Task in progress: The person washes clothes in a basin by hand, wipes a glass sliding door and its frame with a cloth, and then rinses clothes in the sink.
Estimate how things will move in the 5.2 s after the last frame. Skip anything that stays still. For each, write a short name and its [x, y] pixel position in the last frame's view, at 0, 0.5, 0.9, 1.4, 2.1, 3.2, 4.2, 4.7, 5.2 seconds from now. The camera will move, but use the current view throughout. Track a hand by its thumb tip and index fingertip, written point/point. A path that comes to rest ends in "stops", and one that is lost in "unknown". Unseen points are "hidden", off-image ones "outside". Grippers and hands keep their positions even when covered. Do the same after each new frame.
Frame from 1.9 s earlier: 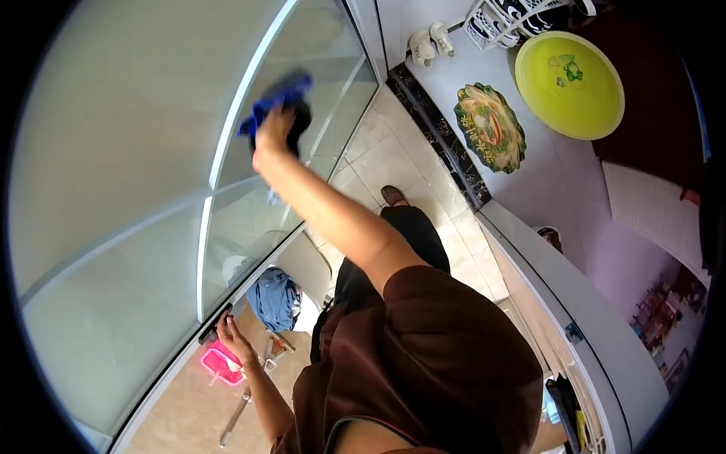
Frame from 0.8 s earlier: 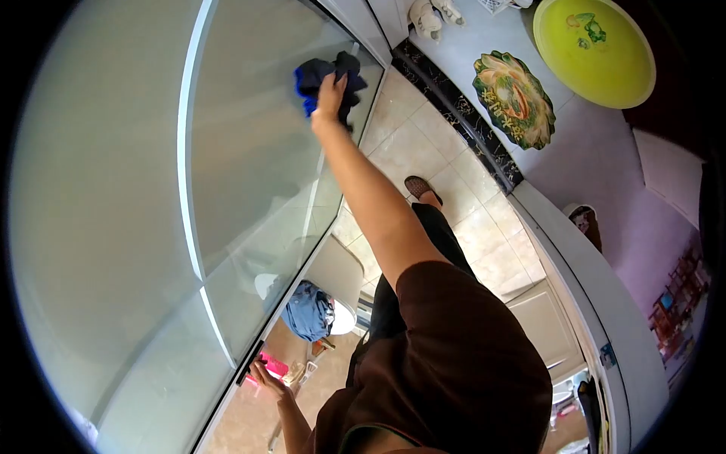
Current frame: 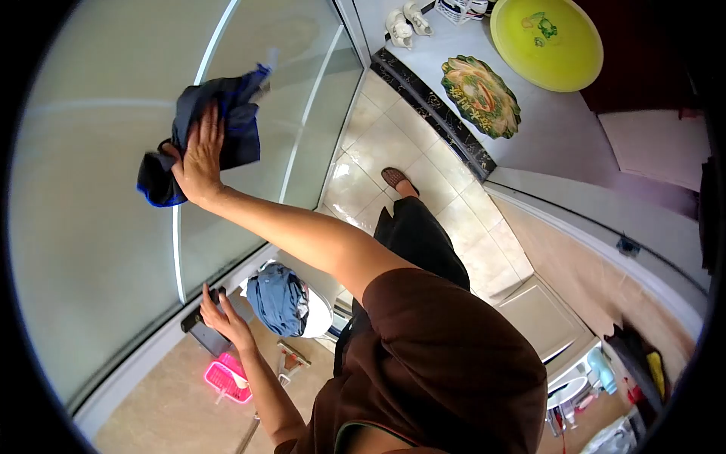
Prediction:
dark cloth with blue trim: [216, 127] [284, 224] [371, 103] [393, 53] [380, 54] [380, 73] stops
frosted glass door: [187, 142] [323, 68] stops
white sneaker: [399, 30] [399, 30] [399, 30] [399, 30] [395, 25] [380, 85] [396, 27] stops
left hand: [220, 295]/[205, 286] [258, 280]/[231, 272] [356, 99]/[366, 98] [385, 46]/[385, 50] [375, 50]/[374, 54] [376, 68]/[373, 73] stops
right hand: [173, 147]/[201, 112] [259, 194]/[265, 190] [360, 112]/[361, 113] [437, 29]/[433, 36] [400, 26]/[409, 17] [394, 75]/[389, 74] [398, 25]/[402, 21] [419, 23]/[424, 20] [428, 28]/[431, 24]

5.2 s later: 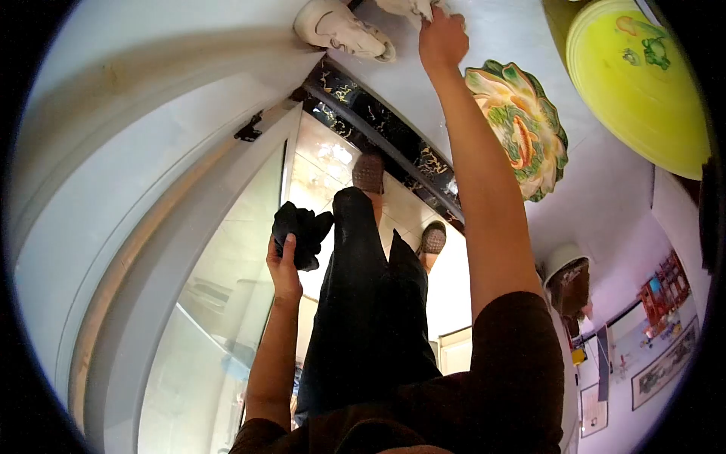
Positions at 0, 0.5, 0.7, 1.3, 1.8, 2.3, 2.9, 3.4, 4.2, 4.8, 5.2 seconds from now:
dark cloth with blue trim: [302, 232] [305, 260] [299, 268] [303, 263] [305, 251] [303, 250] [318, 336] outside outside [269, 436] [310, 409]
frosted glass door: [210, 323] [210, 323] [210, 323] [210, 323] [210, 323] [210, 323] [210, 323] [210, 323] [199, 409] [223, 432] [254, 453]
white sneaker: [408, 9] [349, 182] [312, 201] [374, 133] [404, 10] [388, 16] outside stops
left hand: [292, 235]/[291, 225] [295, 263]/[295, 252] [288, 267]/[287, 256] [291, 263]/[291, 253] [297, 252]/[296, 244] [295, 253]/[295, 242] [302, 365]/[304, 331] [269, 451]/[263, 437] outside outside outside
right hand: [425, 26]/[432, 10] [360, 204]/[348, 192] [330, 218]/[315, 209] [387, 160]/[380, 154] [397, 14]/[404, 7] [387, 20]/[402, 5] [337, 337]/[329, 302] unknown

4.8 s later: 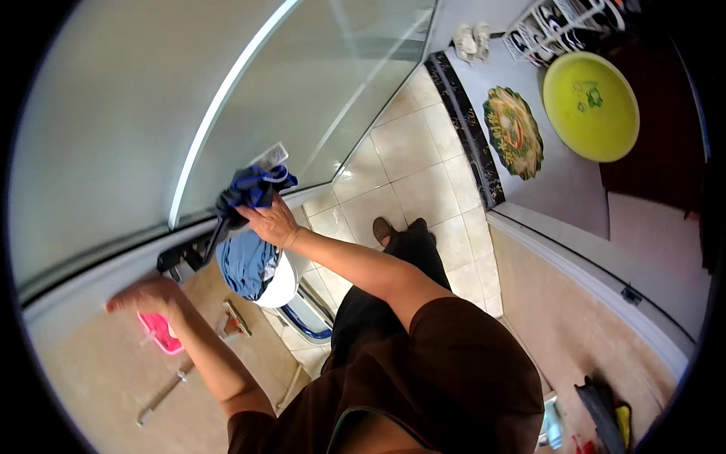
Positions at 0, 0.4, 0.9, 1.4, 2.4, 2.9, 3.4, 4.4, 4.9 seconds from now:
dark cloth with blue trim: [252, 193] [342, 198] [409, 131] [401, 141] [390, 154] [406, 105] [365, 144] [338, 194] [322, 274]
frosted glass door: [216, 113] [238, 123] [279, 155] [284, 152] [329, 159] [333, 146] [258, 117] [291, 142] [254, 204]
left hand: [110, 312]/[102, 267] [196, 387]/[146, 336] [316, 431]/[221, 395] [283, 412]/[226, 383] [283, 397]/[263, 364] [251, 384]/[249, 351] [134, 357]/[130, 348] [165, 338]/[147, 300] [237, 353]/[228, 324]
right hand: [254, 218]/[238, 206] [325, 213]/[332, 194] [394, 146]/[396, 134] [386, 166]/[395, 146] [382, 157]/[379, 158] [390, 115]/[398, 103] [360, 138]/[357, 140] [336, 187]/[329, 188] [318, 316]/[313, 292]

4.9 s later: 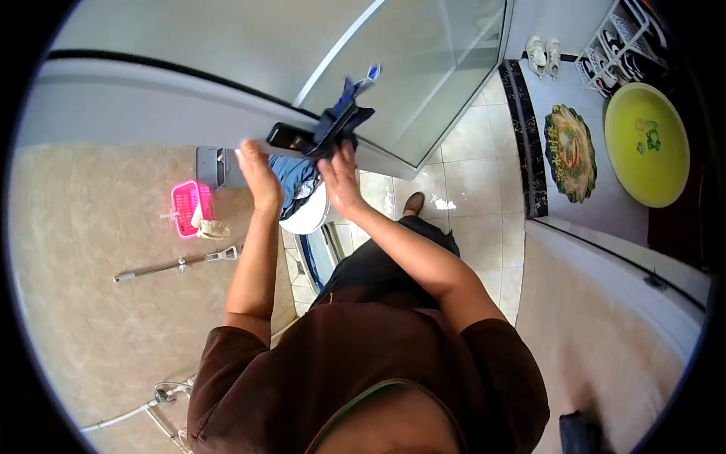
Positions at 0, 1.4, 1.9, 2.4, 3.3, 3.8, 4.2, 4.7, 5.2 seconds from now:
dark cloth with blue trim: [339, 123] outside [344, 243] hidden hidden hidden hidden hidden [602, 83]
frosted glass door: [312, 62] [435, 111] [669, 109] stops
left hand: [243, 143]/[249, 132] [342, 207]/[390, 228] [348, 212]/[411, 244] unknown
right hand: [322, 162]/[327, 138] [288, 432]/[318, 452] [327, 310]/[348, 284] unknown

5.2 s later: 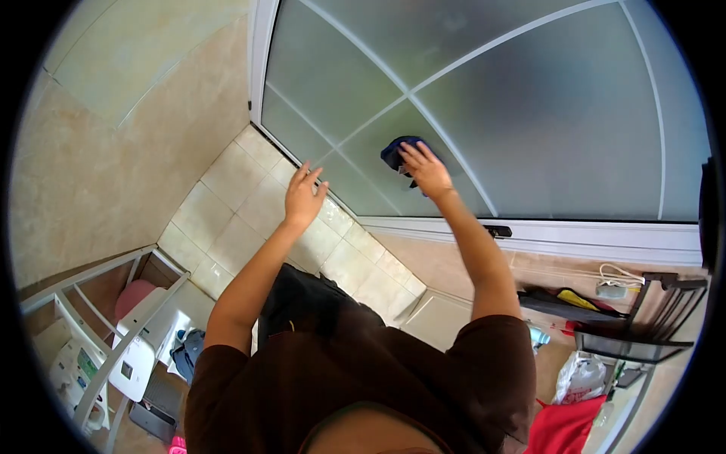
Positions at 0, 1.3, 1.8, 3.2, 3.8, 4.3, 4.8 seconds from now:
dark cloth with blue trim: [403, 155] [369, 87] [348, 126] [349, 190] [354, 207] [281, 137] [358, 203]
left hand: [325, 185]/[319, 170] [359, 153]/[352, 143] [351, 163]/[355, 163] [371, 215]/[368, 210] [371, 226]/[370, 226] [352, 195]/[350, 193] [322, 194]/[321, 196]
right hand: [414, 174]/[406, 162] [376, 108]/[365, 95] [356, 137]/[351, 128] [351, 193]/[349, 187] [358, 212]/[357, 208] [278, 133]/[275, 126] [348, 209]/[342, 204]

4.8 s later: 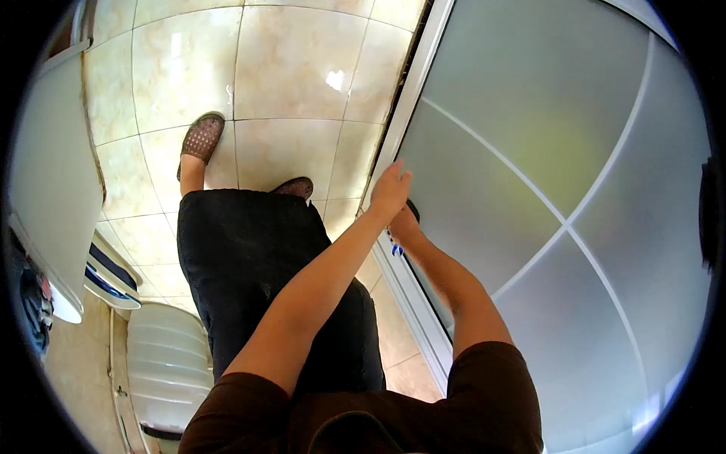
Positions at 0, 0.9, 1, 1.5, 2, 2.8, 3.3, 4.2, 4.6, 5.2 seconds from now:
dark cloth with blue trim: [408, 216] [376, 164] [369, 212] [426, 309] [453, 429] outside outside outside outside [464, 453]
frosted glass door: [567, 221] [567, 221] [567, 221] [567, 221] [567, 221] [567, 221] [567, 221] [567, 221] [685, 267] [687, 268]
left hand: [409, 173]/[398, 162] [357, 159]/[354, 161] [353, 165]/[351, 166] [365, 251]/[355, 241] [488, 431]/[480, 403] outside outside outside/[481, 453] [475, 451]/[482, 445] outside
right hand: [388, 204]/[390, 187] [374, 177]/[377, 168] [367, 224]/[370, 214] [412, 331]/[419, 317] [435, 436]/[447, 429] outside outside outside outside outside

